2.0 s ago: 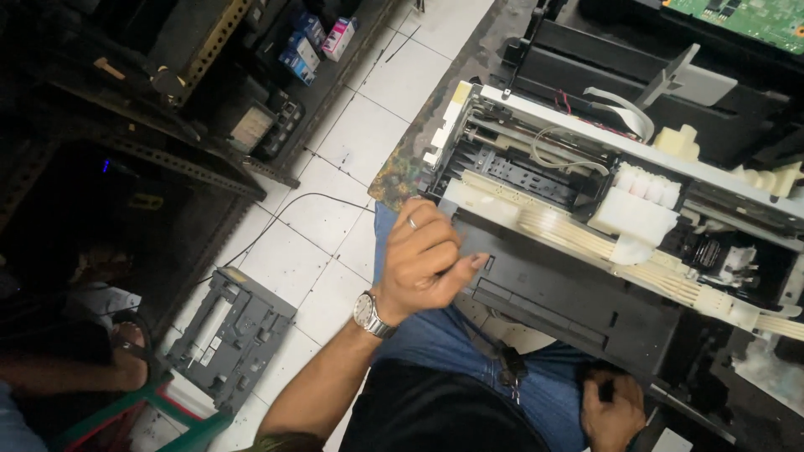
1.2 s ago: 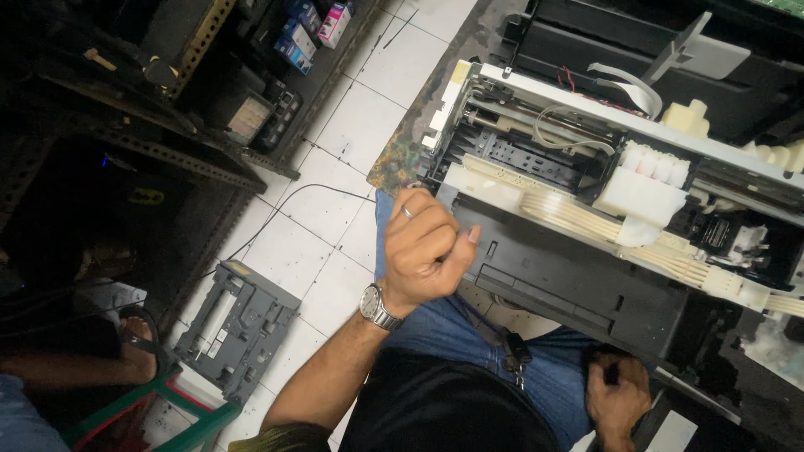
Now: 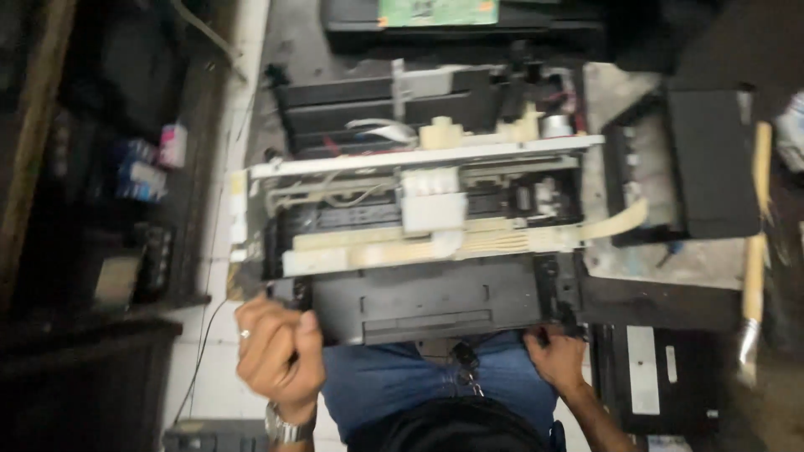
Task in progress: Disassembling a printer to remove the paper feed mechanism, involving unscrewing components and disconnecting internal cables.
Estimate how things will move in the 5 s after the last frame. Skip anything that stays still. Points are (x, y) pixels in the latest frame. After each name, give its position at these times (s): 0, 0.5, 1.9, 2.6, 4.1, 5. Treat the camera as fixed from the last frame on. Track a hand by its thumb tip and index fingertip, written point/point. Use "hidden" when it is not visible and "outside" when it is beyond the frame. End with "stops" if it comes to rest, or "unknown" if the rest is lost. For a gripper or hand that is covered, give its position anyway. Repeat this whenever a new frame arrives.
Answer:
opened printer chassis: (421, 213) (421, 213) (421, 213) (421, 213) (365, 195) (396, 208)
left hand: (306, 313)/(307, 348) (303, 306)/(315, 342) (306, 308)/(315, 341) (307, 310)/(314, 340) (249, 287)/(240, 290) (456, 360)/(461, 348)
right hand: (529, 335)/(538, 331) (530, 332)/(536, 332) (527, 331)/(534, 336) (527, 332)/(537, 331) (643, 337)/(639, 321) (790, 385)/outside

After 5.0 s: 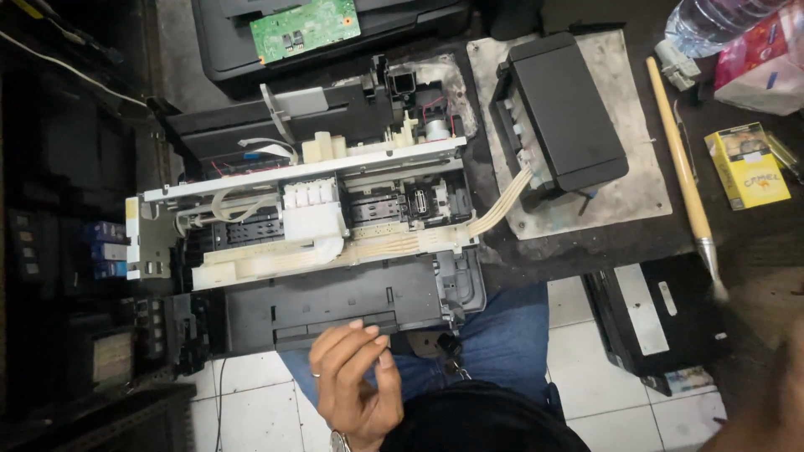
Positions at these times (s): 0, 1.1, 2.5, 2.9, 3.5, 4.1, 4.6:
black ink tank unit: (562, 117) (559, 156) (549, 198) stops
long black-handled screwdriver: hidden (720, 176) hidden (686, 116) (613, 135) (610, 133) (612, 129)
left hand: (380, 352)/(385, 340) (467, 320)/(442, 292) (461, 370)/(428, 295) (457, 190)/(452, 165) (480, 165)/(491, 122) (475, 163)/(482, 130) (483, 173)/(479, 138)
right hand: (735, 292)/(766, 248) (622, 201)/(657, 210) unknown

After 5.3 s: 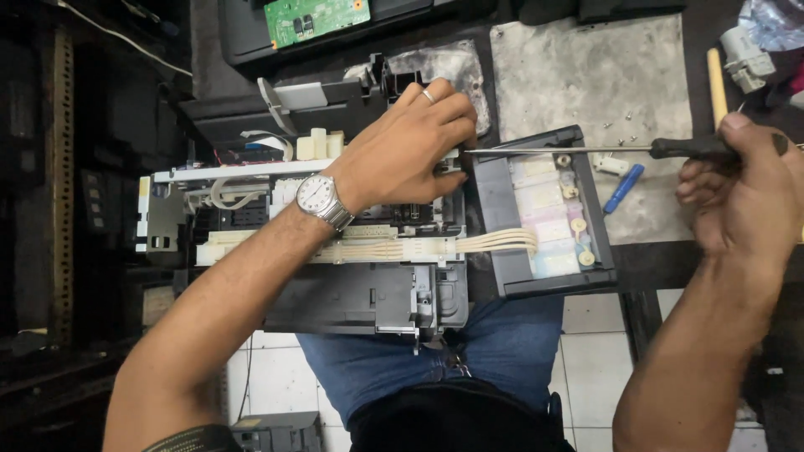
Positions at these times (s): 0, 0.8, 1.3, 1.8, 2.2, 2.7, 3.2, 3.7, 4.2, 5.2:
long black-handled screwdriver: (622, 149) (628, 141) (663, 127) (658, 128) (641, 140) (640, 137) (634, 143) (629, 141) (638, 143) (626, 156)
left hand: (466, 183)/(460, 145) (462, 187)/(461, 142) (465, 182)/(459, 142) (463, 172)/(449, 155) (455, 153)/(441, 169) (454, 150)/(446, 168) (461, 127)/(469, 139) (489, 137)/(485, 130) (476, 132)/(461, 129) (480, 132)/(463, 135)
right hand: (730, 118)/(729, 142) (750, 128)/(740, 122) (720, 141)/(732, 183) (767, 132)/(759, 118) (790, 132)/(786, 109) (773, 130)/(771, 109) (801, 149)/(791, 106) (771, 139)/(781, 110) (773, 128)/(748, 121) (668, 184)/(659, 157)

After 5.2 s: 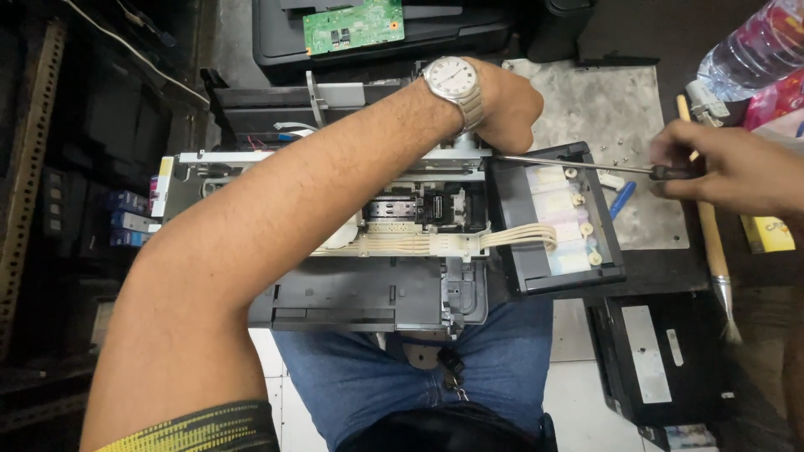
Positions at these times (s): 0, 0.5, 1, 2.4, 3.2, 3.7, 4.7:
long black-handled screwdriver: (626, 169) (618, 170) (625, 170) (740, 155) (671, 208) (669, 176) (648, 193)
left hand: (512, 133)/(494, 137) (502, 129)/(492, 130) (502, 130)/(493, 131) (557, 109)/(557, 106) (582, 81)/(578, 80) (243, 275)/(244, 277) (371, 285)/(384, 261)
right hand: (662, 193)/(653, 170) (627, 176)/(625, 177) (619, 180)/(629, 175) (718, 173)/(754, 165) (660, 224)/(671, 224) (663, 188)/(674, 182) (660, 157)/(658, 155)

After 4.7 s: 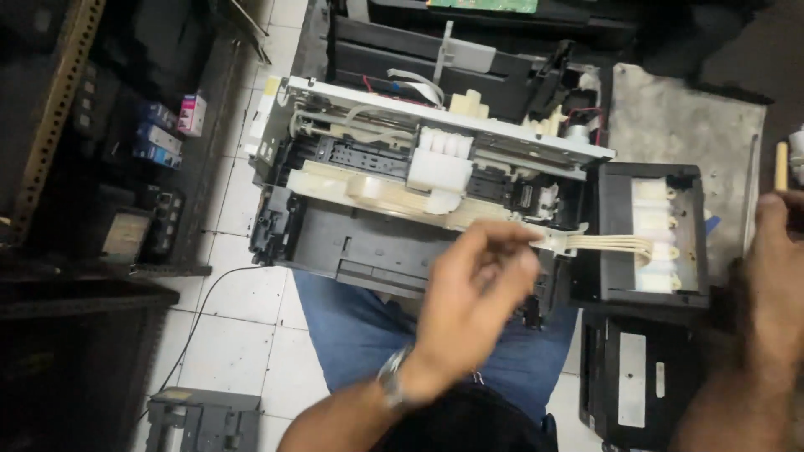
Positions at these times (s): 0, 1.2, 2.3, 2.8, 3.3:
long black-handled screwdriver: (750, 232) outside outside hidden hidden
left hand: (532, 263)/(538, 241) (548, 157)/(555, 173) (572, 166)/(577, 174) (578, 157)/(578, 172) (548, 158)/(552, 164)
right hand: (771, 200)/(763, 197) (618, 167)/(608, 149) (609, 162)/(608, 149) (611, 159)/(608, 144) (606, 155)/(602, 138)

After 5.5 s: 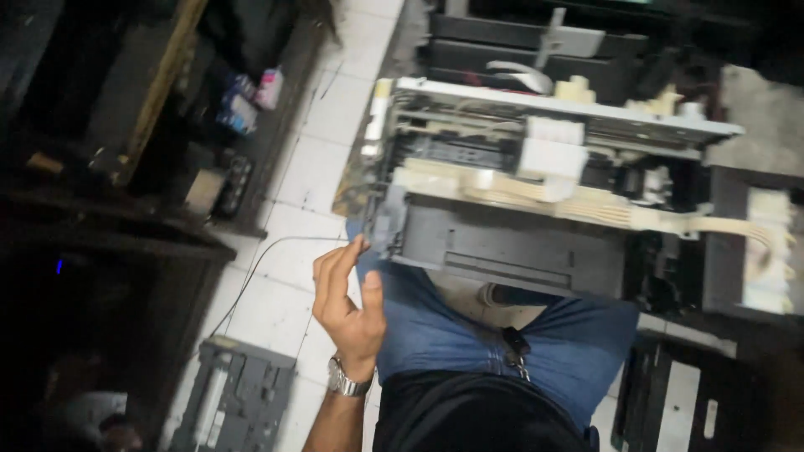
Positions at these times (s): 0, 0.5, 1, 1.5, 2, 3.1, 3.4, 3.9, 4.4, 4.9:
long black-handled screwdriver: hidden hidden hidden (433, 255) (424, 235) (414, 234) (412, 234) (406, 234) stops
left hand: (370, 273)/(361, 241) (334, 254)/(343, 239) (328, 209)/(329, 194) (426, 141)/(440, 48) (423, 128)/(424, 92) (414, 118)/(425, 95) (416, 119)/(424, 95) (420, 124)/(429, 93) (440, 136)/(433, 86) (440, 138)/(431, 92)

